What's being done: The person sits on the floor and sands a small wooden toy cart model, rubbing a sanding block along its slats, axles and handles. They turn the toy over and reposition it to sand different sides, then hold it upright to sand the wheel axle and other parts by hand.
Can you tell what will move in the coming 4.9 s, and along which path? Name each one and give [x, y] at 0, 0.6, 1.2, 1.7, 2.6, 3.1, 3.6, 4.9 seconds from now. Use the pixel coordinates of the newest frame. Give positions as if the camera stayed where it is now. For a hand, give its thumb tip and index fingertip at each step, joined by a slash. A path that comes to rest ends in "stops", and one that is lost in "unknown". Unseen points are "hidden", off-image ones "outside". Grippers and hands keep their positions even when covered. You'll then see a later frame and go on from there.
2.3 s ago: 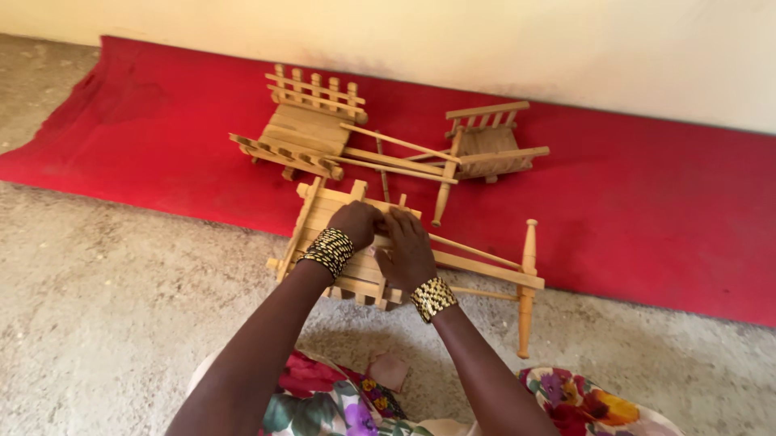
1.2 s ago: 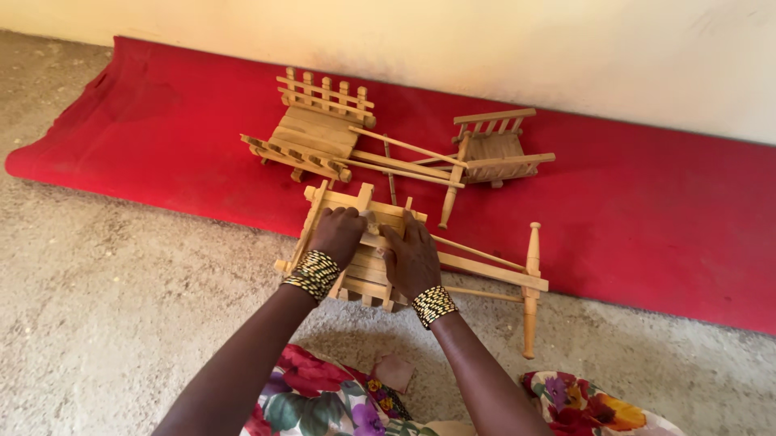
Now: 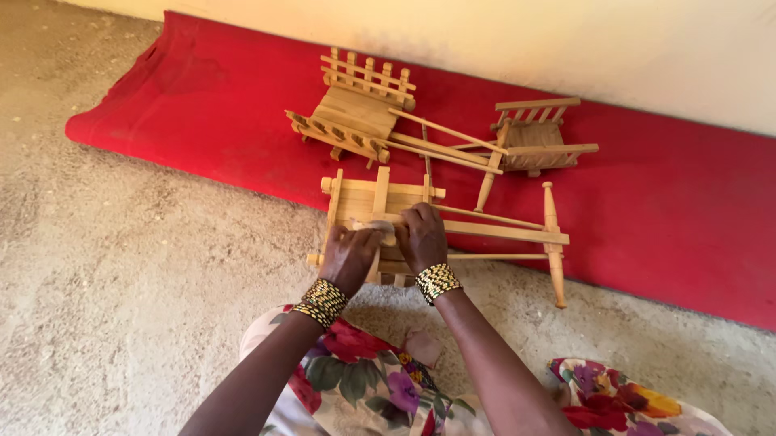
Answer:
wooden toy cart: [400, 228] [417, 230] [434, 238] [435, 232] [428, 222] [444, 190] [473, 172] [469, 172]
piece of sandpaper: [377, 229] [367, 228] [401, 193] [400, 207] [573, 241] [645, 237] [526, 188] [539, 139]
left hand: [369, 250]/[381, 236] [359, 244]/[371, 239] [392, 200]/[403, 199] [384, 214]/[395, 215] [498, 271]/[503, 265] [508, 189]/[522, 167] [488, 135]/[489, 98] [535, 117]/[523, 32]
right hand: [399, 225]/[403, 216] [409, 223]/[418, 222] [425, 228]/[432, 219] [412, 222]/[432, 190] [592, 234]/[587, 235] [665, 240]/[657, 231] [539, 190]/[541, 185] [529, 155]/[534, 140]

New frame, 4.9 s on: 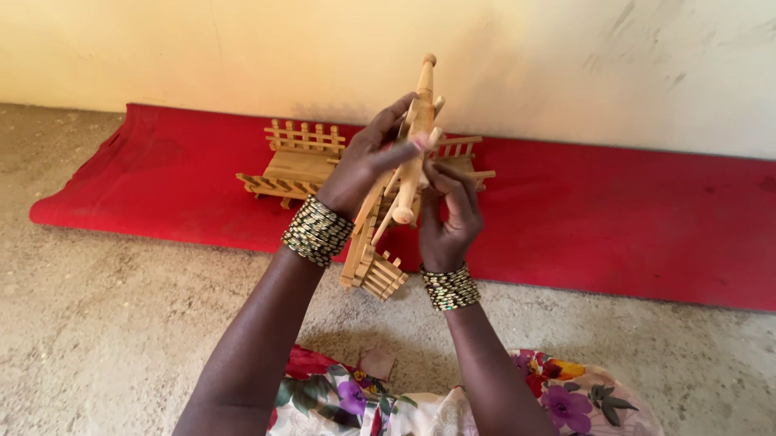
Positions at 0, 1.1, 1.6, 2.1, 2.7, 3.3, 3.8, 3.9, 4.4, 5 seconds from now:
wooden toy cart: [386, 200] [366, 205] [366, 204] [370, 211] [372, 206] [370, 206] [366, 204] [367, 203] [370, 205] [377, 205]
piece of sandpaper: [430, 167] [395, 167] [395, 202] [413, 77] [402, 97] [414, 123] [402, 117] [384, 126] [394, 115] [419, 142]
left hand: [420, 151]/[407, 94] [365, 178]/[379, 107] [357, 181]/[374, 110] [373, 192]/[391, 128] [373, 183]/[388, 120] [371, 171]/[387, 114] [364, 165]/[380, 112] [366, 164]/[380, 112] [371, 167]/[386, 111] [375, 135]/[394, 115]
right hand: [428, 181]/[426, 168] [399, 182]/[393, 171] [398, 201]/[399, 193] [443, 95]/[424, 77] [433, 122]/[417, 104] [411, 144]/[413, 125] [405, 137]/[402, 118] [401, 135]/[391, 116] [410, 129]/[398, 118] [413, 147]/[412, 135]

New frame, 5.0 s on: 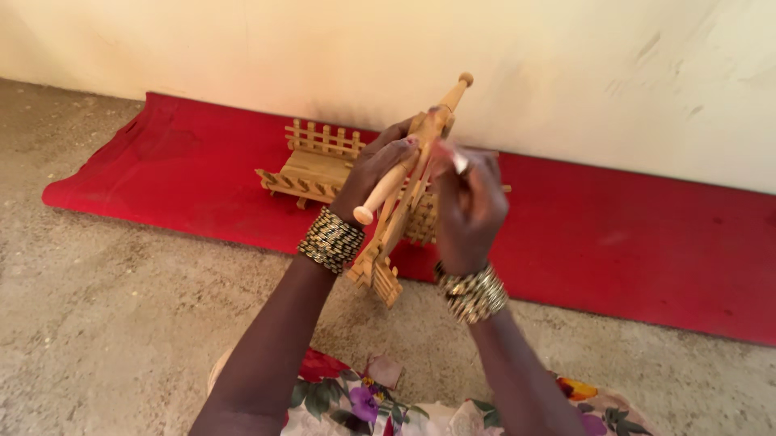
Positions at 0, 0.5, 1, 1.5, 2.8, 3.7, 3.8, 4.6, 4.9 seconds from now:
wooden toy cart: [398, 212] [392, 213] [397, 211] [382, 191] [379, 199] [373, 206] [372, 208] [356, 204] [360, 206]
piece of sandpaper: [449, 154] [398, 169] [393, 263] [378, 239] [375, 250] [368, 255] [371, 273] stops
left hand: [403, 143]/[422, 125] [401, 129]/[418, 121] [383, 137]/[402, 148] [357, 146]/[377, 152] [339, 134]/[367, 149] [331, 127]/[359, 143] [326, 126]/[354, 135] [293, 105]/[326, 123] [303, 118]/[333, 117]
right hand: [443, 158]/[443, 146] [414, 185]/[407, 162] [403, 260]/[392, 250] [371, 242]/[371, 233] [370, 254]/[373, 244] [361, 261]/[358, 257] [367, 278]/[360, 273] [360, 283]/[355, 280] [363, 276]/[360, 274]

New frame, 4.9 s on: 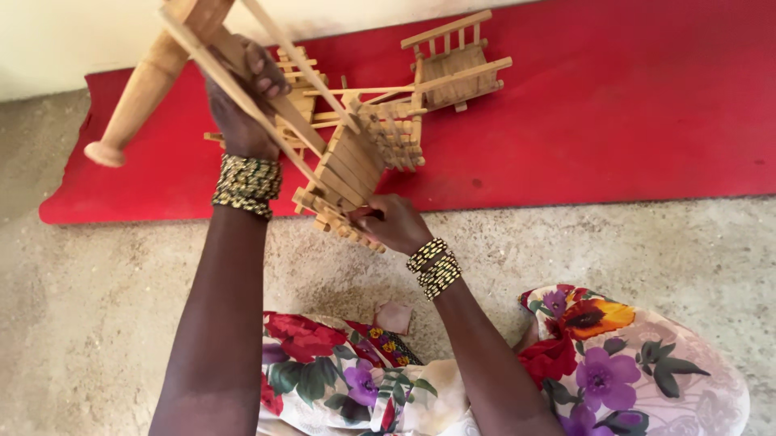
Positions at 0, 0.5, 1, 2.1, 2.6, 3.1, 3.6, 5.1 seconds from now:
wooden toy cart: [321, 148] [333, 147] [339, 143] [344, 138] [344, 146] [329, 148] [332, 144] [325, 147]
piece of sandpaper: [365, 214] [376, 209] [370, 199] hidden [378, 201] [383, 225] [386, 229] [381, 179]
left hand: [203, 62]/[246, 45] [245, 56]/[287, 61] [256, 50]/[297, 54] [280, 45]/[315, 54] [257, 46]/[304, 55] [231, 44]/[287, 62] [230, 45]/[281, 59] [217, 58]/[264, 51]
right hand: [359, 220]/[357, 219] [372, 212]/[370, 210] [362, 202]/[355, 195] [344, 221]/[337, 203] [384, 201]/[373, 186] [389, 231]/[382, 223] [394, 236]/[386, 231] [388, 175]/[388, 176]

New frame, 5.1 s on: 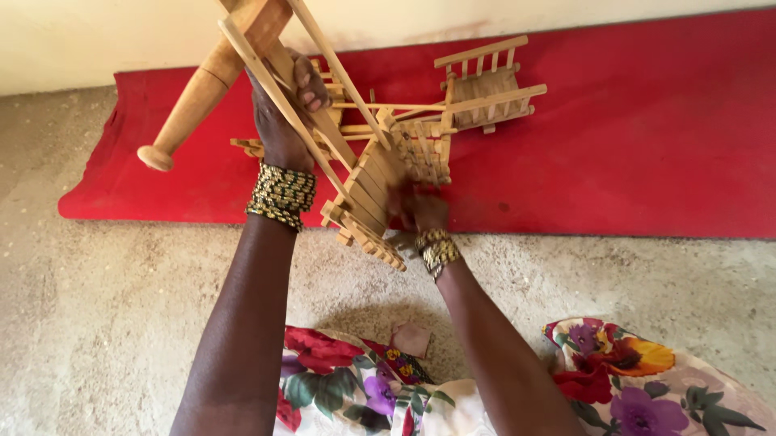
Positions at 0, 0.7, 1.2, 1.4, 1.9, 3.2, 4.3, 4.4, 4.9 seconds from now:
wooden toy cart: [348, 160] [348, 158] [351, 158] [351, 155] [343, 126] [360, 137] [374, 146] [371, 144] [389, 142]
piece of sandpaper: [398, 194] [398, 159] [392, 163] [360, 93] [358, 124] [384, 178] [451, 138] [451, 131] [486, 121]
left hand: [249, 64]/[296, 61] [245, 61]/[298, 70] [255, 61]/[300, 68] [279, 58]/[318, 68] [311, 85]/[324, 49] [348, 123]/[338, 110] [331, 84]/[331, 70] [328, 83]/[327, 65] [363, 100]/[359, 81]
right hand: [405, 190]/[405, 191] [398, 172]/[398, 160] [393, 159]/[393, 156] [376, 111]/[374, 111] [361, 132]/[353, 121] [377, 183]/[375, 174] [458, 150]/[458, 128] [455, 150]/[455, 122] [487, 127]/[486, 127]

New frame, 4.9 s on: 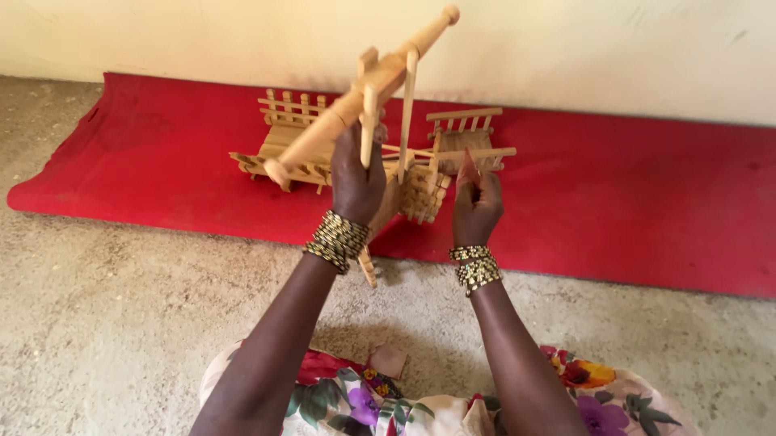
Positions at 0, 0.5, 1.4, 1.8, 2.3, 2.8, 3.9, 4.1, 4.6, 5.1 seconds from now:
wooden toy cart: [390, 176] [395, 166] [385, 157] [401, 161] [401, 121] [400, 108] [406, 158] [406, 167] [406, 167] [423, 192]
piece of sandpaper: [468, 170] [419, 147] [396, 117] [427, 98] [312, 162] [354, 128] [423, 43] [421, 59] [456, 23] [482, 73]
left hand: [373, 136]/[372, 120] [383, 150]/[379, 132] [388, 143]/[383, 125] [388, 149]/[382, 130] [393, 172]/[391, 151] [407, 158]/[406, 138] [402, 134]/[380, 112] [390, 107]/[360, 72] [386, 117]/[362, 84] [403, 101]/[412, 95]
right hand: [468, 175]/[467, 175] [412, 147]/[417, 120] [396, 112]/[401, 85] [422, 114]/[424, 91] [339, 178]/[331, 147] [372, 155]/[364, 124] [450, 76]/[439, 46] [434, 89]/[426, 60] [476, 60]/[470, 33] [478, 110]/[487, 85]

